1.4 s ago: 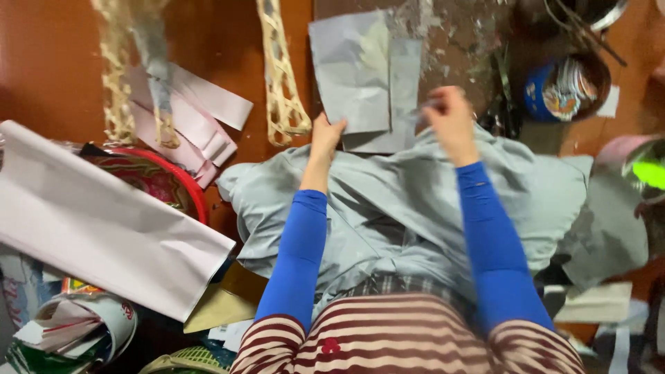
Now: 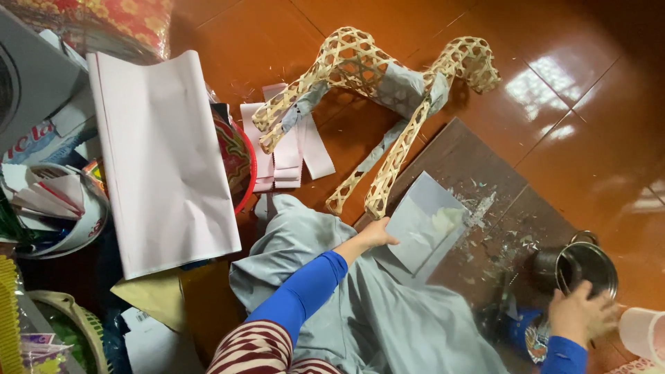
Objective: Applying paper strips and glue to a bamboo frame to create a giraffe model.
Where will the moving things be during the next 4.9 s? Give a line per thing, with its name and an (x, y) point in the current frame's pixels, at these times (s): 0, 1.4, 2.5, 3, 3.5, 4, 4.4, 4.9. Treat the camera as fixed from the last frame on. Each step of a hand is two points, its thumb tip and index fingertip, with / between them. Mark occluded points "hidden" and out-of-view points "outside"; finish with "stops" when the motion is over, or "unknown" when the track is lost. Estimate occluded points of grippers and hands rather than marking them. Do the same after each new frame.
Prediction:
pair of glue applicator sticks: (577, 275) (571, 302) (577, 312) (582, 314) (593, 313) (590, 314) (591, 316) (590, 309)
left hand: (400, 242)/(390, 217) (399, 222)/(393, 226) (394, 231)/(399, 224) stops
right hand: (557, 290)/(588, 286) (581, 332)/(573, 329) (547, 323)/(539, 317) (547, 323)/(541, 319) stops

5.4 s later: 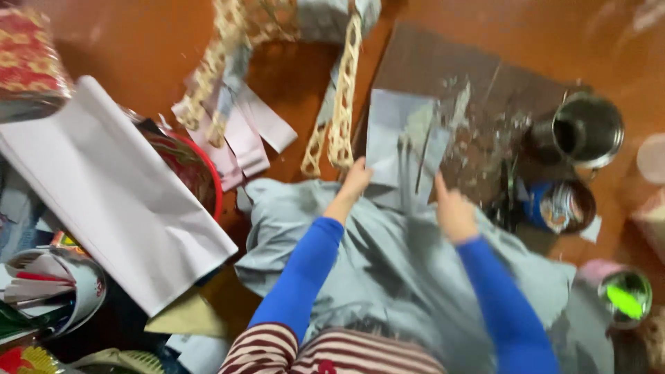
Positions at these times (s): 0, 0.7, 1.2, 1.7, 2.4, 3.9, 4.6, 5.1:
woven bamboo giraffe frame: (299, 21) (299, 21) (299, 21) (299, 21) (299, 21) (299, 21) outside (324, 25)
gray paper sheet with yellowish patch: (400, 140) (389, 136) (398, 137) (396, 137) (395, 135) (396, 135) (433, 158) (423, 217)
pair of glue applicator sticks: (421, 166) (382, 180) (418, 162) (442, 145) (395, 201) (571, 144) stops
left hand: (373, 169)/(377, 161) (365, 149)/(373, 153) (370, 153)/(376, 152) (369, 155)/(375, 154) (369, 154)/(375, 155) (374, 151)/(377, 155) (327, 101)/(354, 103) (391, 128)/(398, 129)
right hand: (440, 205)/(440, 173) (393, 226)/(394, 201) (428, 199)/(433, 182) (440, 175)/(448, 158) (414, 233)/(415, 215) (534, 170)/(527, 164) (462, 178)/(447, 168) (430, 181)/(410, 175)

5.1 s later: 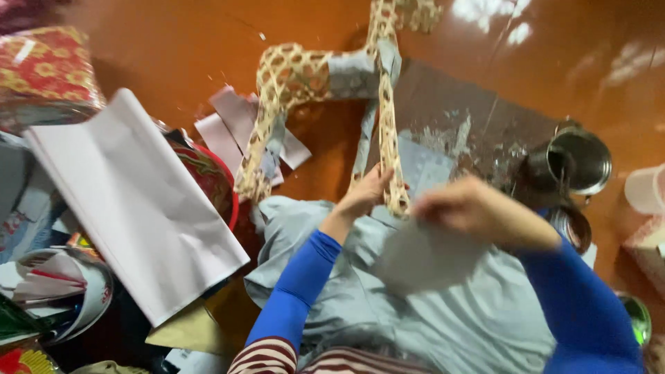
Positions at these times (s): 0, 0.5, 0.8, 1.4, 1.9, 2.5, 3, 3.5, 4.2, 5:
woven bamboo giraffe frame: (332, 76) (333, 84) (329, 95) (333, 105) (332, 108) (323, 103) (313, 96) (312, 95) (315, 88) (319, 92)
gray paper sheet with yellowish patch: (428, 255) (379, 156) (379, 141) (375, 147) (367, 150) (361, 152) (364, 151) (375, 138) (367, 120) (366, 130)
left hand: (392, 168)/(397, 169) (341, 142)/(357, 143) (344, 137)/(351, 140) (336, 141)/(340, 144) (336, 144)/(339, 147) (372, 116)/(371, 104) (376, 114)/(359, 86) (379, 109)/(362, 84) (352, 155)/(372, 155) (353, 144)/(326, 114)
right hand: (433, 221)/(415, 215) (385, 91)/(392, 98) (389, 80)/(397, 91) (389, 77)/(399, 93) (379, 109)/(395, 94) (358, 118)/(388, 87) (381, 163)/(356, 174) (394, 142)/(379, 131) (355, 164)/(356, 159) (375, 192)/(363, 186)

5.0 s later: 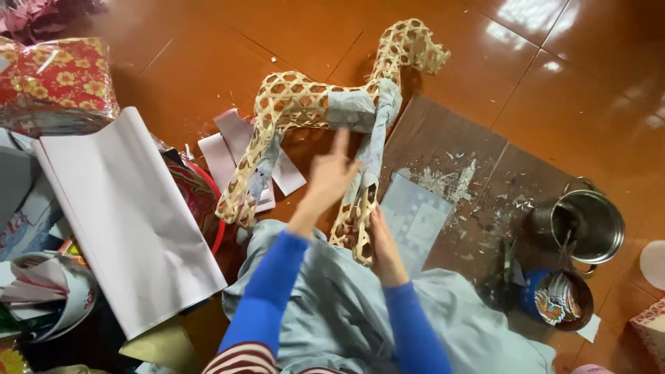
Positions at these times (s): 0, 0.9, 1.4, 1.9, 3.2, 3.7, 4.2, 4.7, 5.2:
woven bamboo giraffe frame: (332, 109) (401, 135) (434, 52) stops
gray paper sheet with yellowish patch: (374, 151) (437, 138) hidden hidden hidden hidden (486, 84) stops
gray paper sheet with checkered print: (416, 218) (416, 218) (420, 209) (411, 208) (410, 178) (413, 192) (408, 188) (407, 184) (394, 177)
pair of glue applicator sticks: (563, 260) (563, 260) (563, 260) (589, 226) (445, 234) (465, 241) (444, 239) (438, 248) (404, 228)
left hand: (360, 162)/(339, 129) (368, 164)/(373, 157) (386, 230)/(370, 226) (370, 220)/(365, 215) (376, 208)/(374, 205) (407, 243)/(401, 231) (372, 195)/(355, 179) (369, 191)/(360, 180) (378, 201)/(376, 196)
right hand: (375, 213)/(365, 205) (459, 218)/(475, 206) (441, 229)/(442, 225) (595, 244)/(595, 247) (440, 264)/(443, 251) (454, 284)/(455, 267) (442, 280)/(444, 265) (439, 275)/(442, 261) (419, 264)/(422, 245)

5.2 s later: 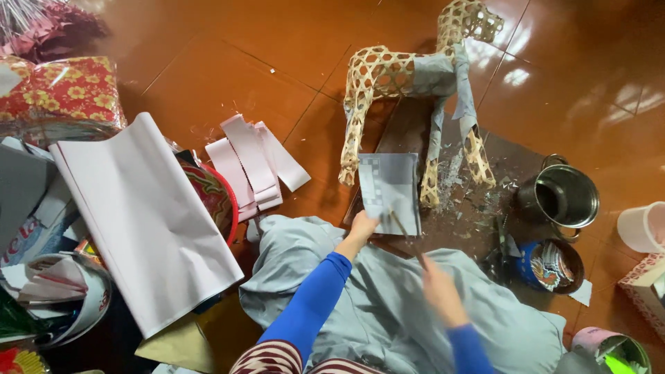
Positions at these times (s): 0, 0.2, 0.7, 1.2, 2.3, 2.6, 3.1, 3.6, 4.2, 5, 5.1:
woven bamboo giraffe frame: (416, 77) (416, 77) (416, 77) (416, 77) (416, 77) (416, 77) (416, 77) (416, 77) (414, 87) (402, 128) (405, 138)
gray paper sheet with yellowish patch: (464, 99) (464, 99) (464, 99) (464, 99) (464, 99) (464, 99) (464, 99) (464, 99) (462, 104) (463, 142) (463, 148)
gray paper sheet with checkered print: (390, 193) (390, 197) (388, 199) (388, 202) (388, 200) (393, 200) (395, 201) (393, 205) (426, 228) (377, 244) (373, 248)
pair of glue applicator sticks: (406, 235) (420, 207) (377, 238) (414, 234) (413, 252) (421, 196) (548, 213) (552, 229) stops
left hand: (376, 216)/(374, 213) (374, 221)/(373, 217) (374, 215)/(377, 219) (371, 222)/(374, 222) (373, 217)/(377, 220) (373, 223)/(369, 221) (377, 222)/(362, 208) (380, 218)/(377, 223) (350, 168)/(362, 169) (349, 236)/(363, 239) (342, 230)/(354, 234)
right hand: (424, 271)/(424, 253) (432, 229)/(434, 242) (398, 283)/(394, 256) (429, 277)/(435, 260) (429, 286)/(431, 278) (432, 221)/(436, 222) (537, 236)/(532, 234) (493, 241)/(487, 238) (448, 233)/(438, 222) (376, 191)/(374, 191) (370, 188)/(373, 190)

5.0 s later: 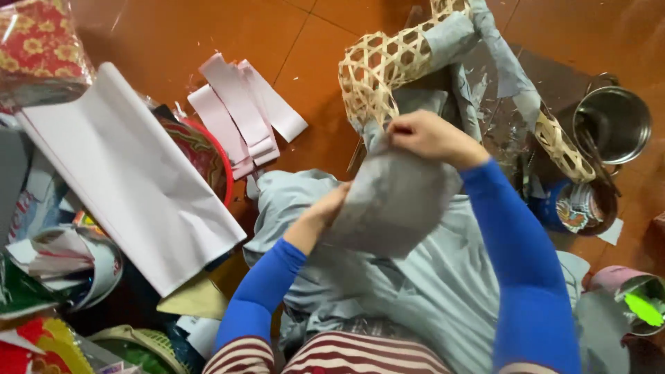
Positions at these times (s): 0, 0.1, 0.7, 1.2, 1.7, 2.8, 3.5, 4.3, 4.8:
woven bamboo giraffe frame: (428, 50) (430, 66) (440, 75) (432, 71) (432, 79) (425, 96) (374, 61) (342, 79) (333, 87)
gray paper sheet with yellowish patch: (513, 75) (512, 90) (523, 104) (519, 100) (525, 111) (542, 134) hidden hidden hidden
gray paper sheet with checkered print: (393, 199) (389, 200) (401, 190) (380, 178) (371, 182) (386, 158) (352, 154) (353, 160) (351, 165)
pair of glue applicator sticks: (595, 156) (595, 156) (595, 156) (595, 156) (595, 156) (595, 156) (558, 178) (517, 202) (405, 152)
left hand: (363, 186)/(378, 187) (354, 180)/(368, 183) (388, 128)/(388, 114) (375, 128)/(372, 103) (360, 152)/(351, 135) (405, 161)/(394, 144) (360, 145)/(356, 142) (360, 160)/(362, 157) (363, 169)/(367, 167)
right hand: (393, 139)/(390, 138) (386, 131)/(390, 133) (390, 104)/(397, 105) (378, 140)/(395, 117) (380, 140)/(389, 130) (410, 179)/(405, 171) (616, 168)/(635, 155) (523, 262)/(520, 239) (443, 213)/(431, 180)

